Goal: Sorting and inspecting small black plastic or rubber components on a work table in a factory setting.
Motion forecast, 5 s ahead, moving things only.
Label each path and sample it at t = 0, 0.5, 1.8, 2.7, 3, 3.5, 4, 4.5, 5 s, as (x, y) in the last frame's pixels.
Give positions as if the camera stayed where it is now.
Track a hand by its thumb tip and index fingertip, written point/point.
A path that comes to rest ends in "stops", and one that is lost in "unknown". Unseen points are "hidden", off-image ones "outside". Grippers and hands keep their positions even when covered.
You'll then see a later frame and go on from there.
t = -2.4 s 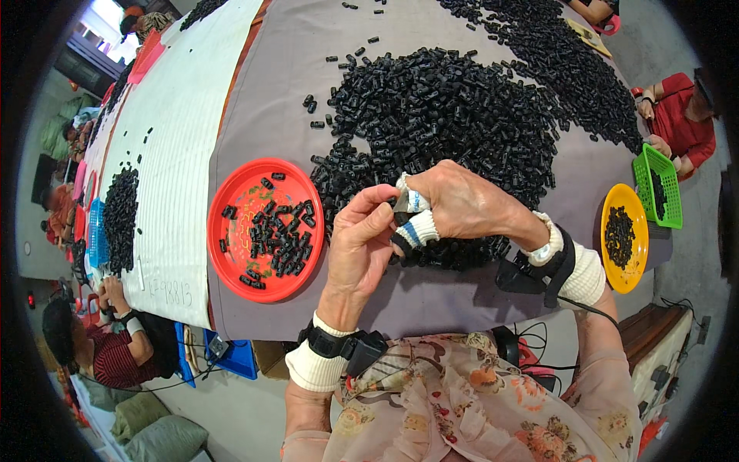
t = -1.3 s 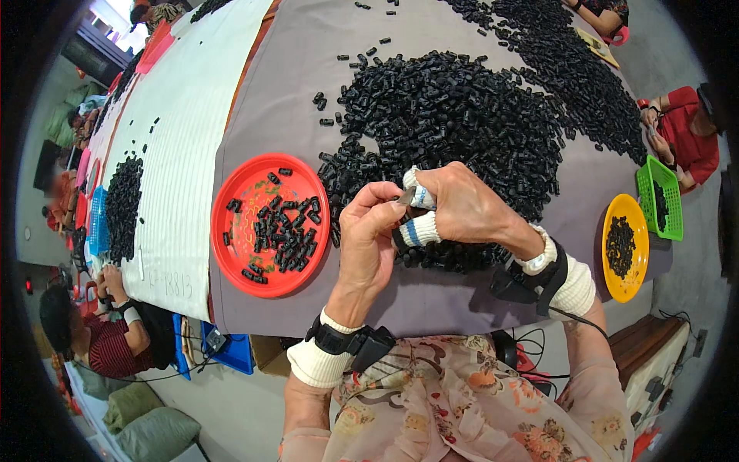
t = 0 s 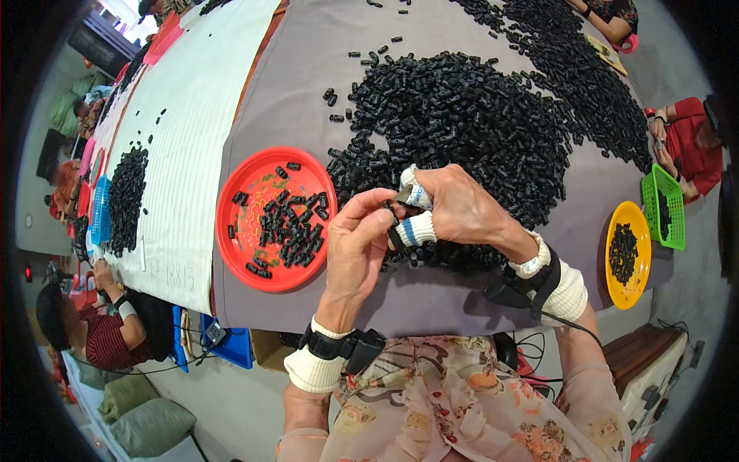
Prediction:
small metal trimming blade: (404, 195) (403, 193) (474, 168) (475, 191) (475, 195) (473, 198) (469, 197) (461, 198) (453, 198)
small black plastic component: hidden hidden (459, 186) (436, 198) (438, 201) (439, 201) (434, 203) (427, 208) (418, 207)
left hand: (383, 212)/(389, 192) (380, 208)/(386, 190) (431, 198)/(423, 194) (418, 200)/(426, 193) (423, 203)/(426, 196) (426, 199)/(427, 194) (414, 199)/(423, 195) (407, 196)/(418, 190) (395, 199)/(420, 187)
right hand: (402, 231)/(416, 206) (400, 230)/(411, 204) (463, 191)/(465, 186) (433, 220)/(431, 179) (435, 225)/(433, 183) (438, 221)/(432, 187) (433, 226)/(428, 184) (431, 224)/(428, 182) (420, 230)/(426, 189)

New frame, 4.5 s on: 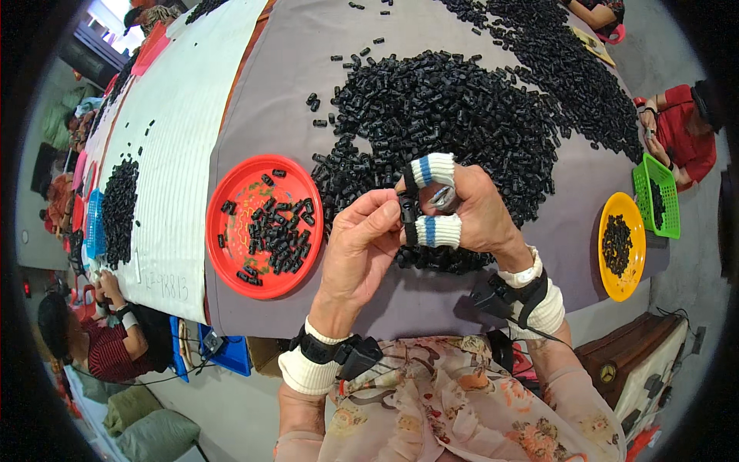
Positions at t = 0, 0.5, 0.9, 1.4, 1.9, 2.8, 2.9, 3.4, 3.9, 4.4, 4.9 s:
small metal trimming blade: (442, 199) (433, 199) (426, 200) (416, 204) (420, 204) (429, 206) (431, 205) (437, 198) (445, 183) (441, 177) (441, 199)
small black plastic component: (408, 210) (399, 210) (398, 214) (398, 218) (396, 213) (399, 214) (400, 212) (401, 208) (404, 197) (399, 202) (389, 198)
left hand: (387, 200)/(398, 192) (376, 203)/(401, 189) (375, 204)/(398, 190) (384, 208)/(391, 211) (392, 214)/(390, 210) (389, 220)/(394, 216) (392, 216)/(395, 213) (382, 204)/(399, 193) (395, 210)/(389, 196) (390, 206)/(395, 184) (375, 198)/(377, 178)
right hand: (412, 226)/(408, 184) (401, 233)/(406, 191) (400, 231)/(408, 193) (400, 233)/(402, 187) (402, 235)/(402, 188) (403, 236)/(406, 195) (403, 235)/(404, 194) (403, 228)/(399, 192) (410, 207)/(410, 188) (410, 198)/(409, 191) (400, 213)/(403, 191)

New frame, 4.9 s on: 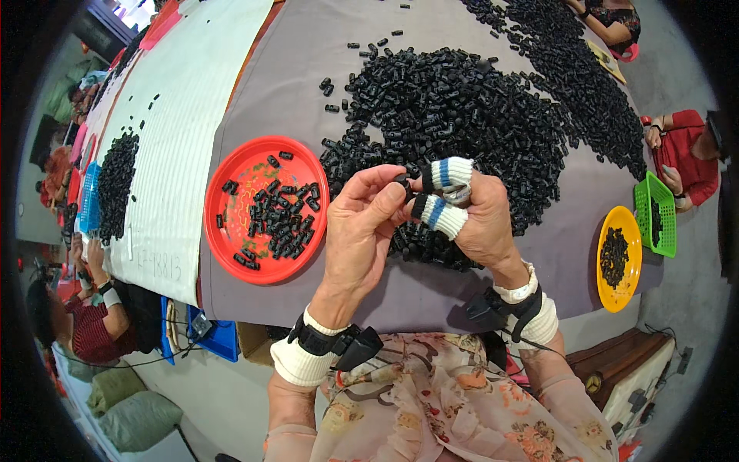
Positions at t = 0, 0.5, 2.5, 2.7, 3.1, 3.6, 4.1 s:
small metal trimming blade: (457, 194) (457, 188) (412, 192) stops
small black plastic component: (405, 188) (413, 188) (409, 209) (409, 210) (410, 210) (408, 208) (405, 203)
left hand: (393, 186)/(395, 167) (400, 188)/(406, 167) (395, 192)/(406, 177) stops
right hand: (415, 204)/(420, 183) (416, 202)/(426, 184) (411, 223)/(435, 202) (411, 225)/(438, 203) (407, 228)/(436, 204) stops

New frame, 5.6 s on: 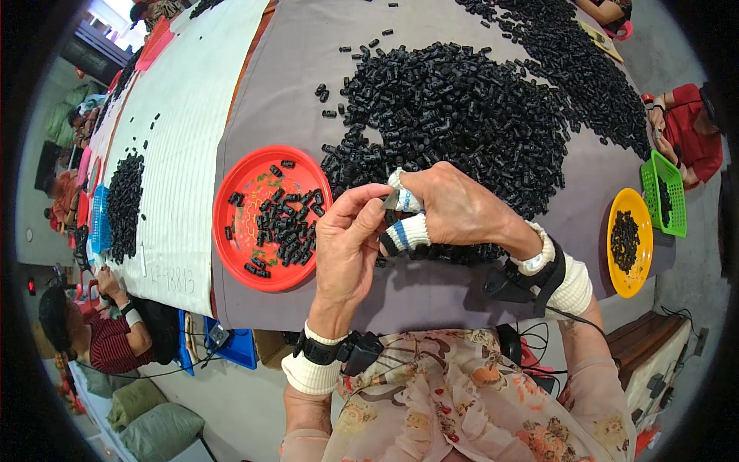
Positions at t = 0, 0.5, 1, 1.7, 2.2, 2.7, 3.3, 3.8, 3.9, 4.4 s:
small metal trimming blade: (391, 201) (396, 201) (489, 142) (509, 187) (438, 158) (511, 175) (450, 151) (443, 182) (445, 180) (463, 181)
small black plastic component: (389, 216) (357, 209) hidden hidden hidden hidden hidden hidden hidden hidden
small black plastic component: hidden hidden hidden hidden hidden hidden (440, 158) (399, 188) (399, 188) (420, 193)
left hand: (374, 200)/(385, 187) (339, 199)/(345, 187) (387, 212)/(382, 200) (471, 232)/(480, 195) (418, 208)/(416, 183) (400, 204)/(393, 184) (399, 198)/(393, 187) (399, 197)/(402, 171) (398, 197)/(401, 169) (403, 194)/(410, 180)
right hand: (391, 237)/(411, 208) (392, 235)/(411, 207) (471, 165)/(489, 169) (510, 199)/(508, 186) (443, 170)/(442, 158) (516, 177)/(512, 167) (442, 168)/(445, 157) (421, 198)/(417, 182) (419, 200)/(416, 183) (441, 197)/(431, 177)

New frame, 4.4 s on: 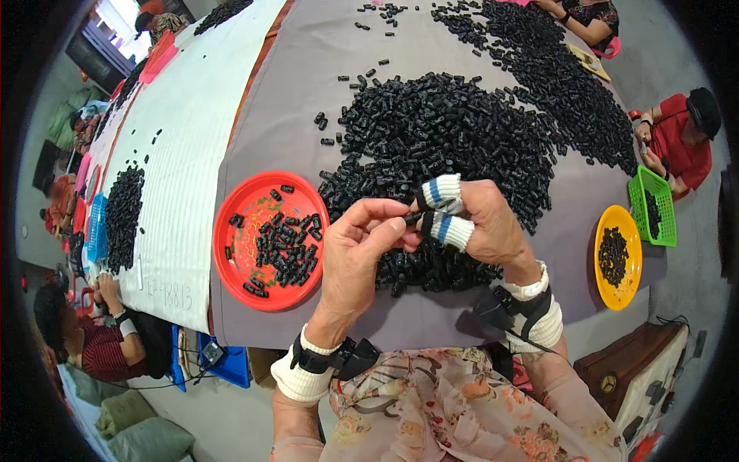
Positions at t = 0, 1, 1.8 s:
small metal trimming blade: (451, 207) (447, 204) (417, 211)
small black plastic component: (412, 218) (421, 222) (397, 223)
left hand: (396, 219)/(403, 206) (412, 230)/(411, 222) (382, 218)/(397, 198)
right hand: (431, 221)/(422, 204) (430, 225)/(427, 214) (408, 253)/(422, 221)

